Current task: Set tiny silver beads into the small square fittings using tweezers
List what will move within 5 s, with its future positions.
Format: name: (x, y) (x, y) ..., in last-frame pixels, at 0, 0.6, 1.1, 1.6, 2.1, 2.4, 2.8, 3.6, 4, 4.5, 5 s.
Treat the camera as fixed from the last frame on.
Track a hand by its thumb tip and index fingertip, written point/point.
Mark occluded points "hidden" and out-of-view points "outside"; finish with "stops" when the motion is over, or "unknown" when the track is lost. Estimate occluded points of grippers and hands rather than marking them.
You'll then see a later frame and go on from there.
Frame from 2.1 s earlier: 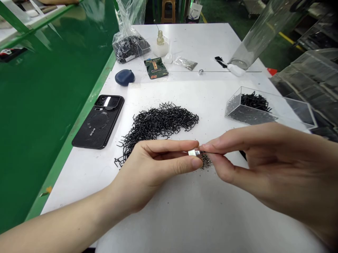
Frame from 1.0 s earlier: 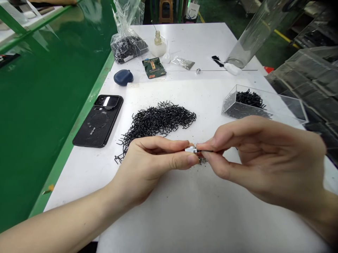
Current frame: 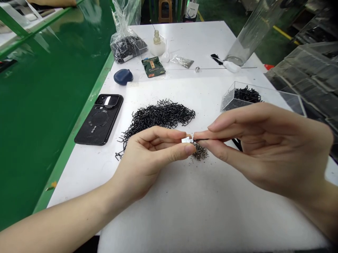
small square metal fitting: (187, 141) (194, 166) (198, 182) (198, 182) (198, 182) (198, 182) (198, 182) (198, 182) (198, 182) (198, 178) (198, 176)
black tweezers: (238, 145) (238, 145) (238, 145) (238, 145) (238, 145) (238, 145) (238, 145) (238, 145) (282, 156) hidden (254, 139)
small bent black wire piece: (201, 140) (218, 115) (216, 118) (215, 123) (215, 127) (216, 129) (219, 124) hidden hidden hidden hidden
left hand: (213, 147)/(186, 139) (212, 186)/(221, 198) (204, 182)/(216, 152) (186, 174)/(234, 134) (176, 156)/(234, 134) (172, 152)/(225, 132) (171, 150)/(227, 125) (177, 153)/(198, 159) (195, 181)/(203, 176) (192, 175)/(199, 179) (194, 174)/(198, 179)
right hand: (198, 142)/(209, 136) (208, 116)/(222, 116) (209, 122)/(223, 122) (207, 128)/(220, 108) (205, 133)/(222, 122) (204, 135)/(225, 129) (205, 130)/(229, 124) (289, 69)/(285, 74) (231, 141)/(231, 130) (277, 89)/(235, 103) (211, 151)/(208, 154)

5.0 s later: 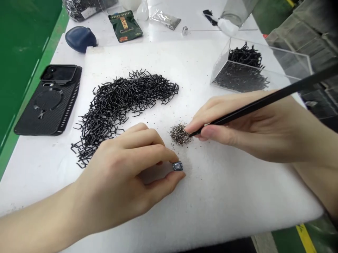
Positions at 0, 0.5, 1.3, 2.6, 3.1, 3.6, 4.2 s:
left hand: (173, 164)/(177, 169) (174, 164)/(175, 170) (176, 158)/(177, 162) (178, 162)/(176, 166) stops
right hand: (191, 136)/(185, 140) (192, 141)/(189, 139) (192, 144)/(194, 147) (186, 166)/(182, 166) (189, 162)/(183, 165) (192, 164)/(185, 164) (192, 165)/(182, 171)

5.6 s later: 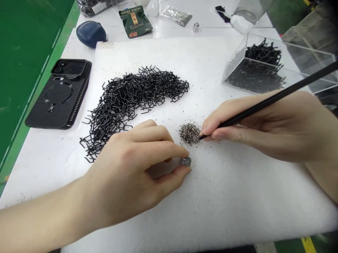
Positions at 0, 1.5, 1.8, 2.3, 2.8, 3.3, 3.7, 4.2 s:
black tweezers: (269, 102) (251, 134) (251, 132) (249, 130) (248, 130) (250, 130) (247, 131) (247, 132)
left hand: (180, 157)/(188, 160) (184, 159)/(177, 166) (184, 159)/(178, 167) (183, 159)/(179, 168) (182, 159)/(182, 167) (183, 160)/(184, 167) (183, 159)/(182, 166) (183, 159)/(178, 169)
right hand: (203, 137)/(201, 137) (201, 164)/(193, 165) (200, 162)/(194, 166) (204, 163)/(200, 163) (199, 161)/(195, 161) (201, 163)/(196, 166) (202, 163)/(196, 161) (199, 162)/(197, 162)

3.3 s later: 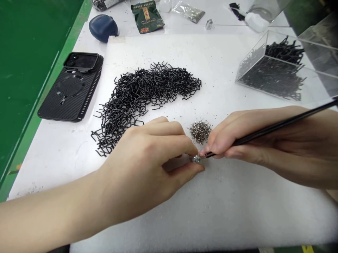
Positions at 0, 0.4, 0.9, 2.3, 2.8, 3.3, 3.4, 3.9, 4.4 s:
left hand: (193, 158)/(194, 165) (193, 157)/(192, 164) (193, 157)/(188, 166) (192, 159)/(187, 167) (191, 158)/(186, 167) (190, 158)/(187, 167) (191, 158)/(186, 167) (190, 159)/(188, 168) (190, 156)/(191, 163)
right hand: (213, 161)/(210, 164) (214, 161)/(211, 159) (213, 160)/(212, 160) (214, 165)/(211, 169) (214, 162)/(208, 170) (216, 165)/(211, 171) (214, 163)/(209, 169) (213, 163)/(207, 168) unknown

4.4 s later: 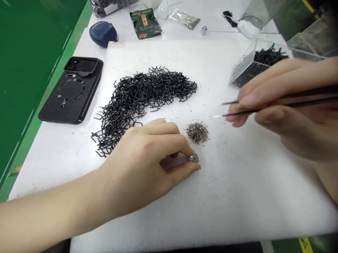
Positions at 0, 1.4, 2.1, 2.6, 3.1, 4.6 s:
small square metal fitting: (193, 158) (192, 158) (185, 124) (186, 117) (191, 109) (189, 114)
small bent black wire piece: hidden (191, 89) (215, 116) (222, 103) (211, 110) (211, 122)
left hand: (187, 156)/(188, 162) (189, 160)/(194, 160) (196, 146)/(209, 117) (206, 132)/(189, 114) (227, 136)/(199, 110) (223, 138)/(197, 112)

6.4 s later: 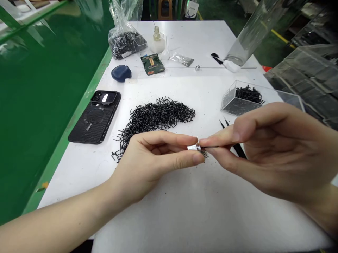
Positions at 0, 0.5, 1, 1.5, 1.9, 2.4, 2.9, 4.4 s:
small square metal fitting: (194, 148) (193, 144) (196, 160) (198, 174) (200, 184) (200, 184) (200, 184) (199, 179)
black tweezers: (237, 146) (237, 146) (237, 146) (237, 146) (237, 146) (237, 146) (237, 146) (280, 109)
small bent black wire piece: (210, 146) (211, 140) (220, 125) (217, 127) (220, 128) (228, 122) (262, 79) hidden
left hand: (217, 168)/(199, 144) (217, 163)/(199, 136) (211, 192)/(213, 206) (195, 172)/(237, 134) (178, 156)/(242, 140) (173, 151)/(230, 125) (181, 144)/(199, 130) (195, 176)/(198, 182)
right hand: (208, 147)/(236, 148) (211, 141)/(250, 137) (211, 130)/(244, 116) (209, 135)/(241, 117) (207, 137)/(245, 117) (215, 130)/(258, 111) (265, 78)/(272, 74) (228, 121)/(223, 124)

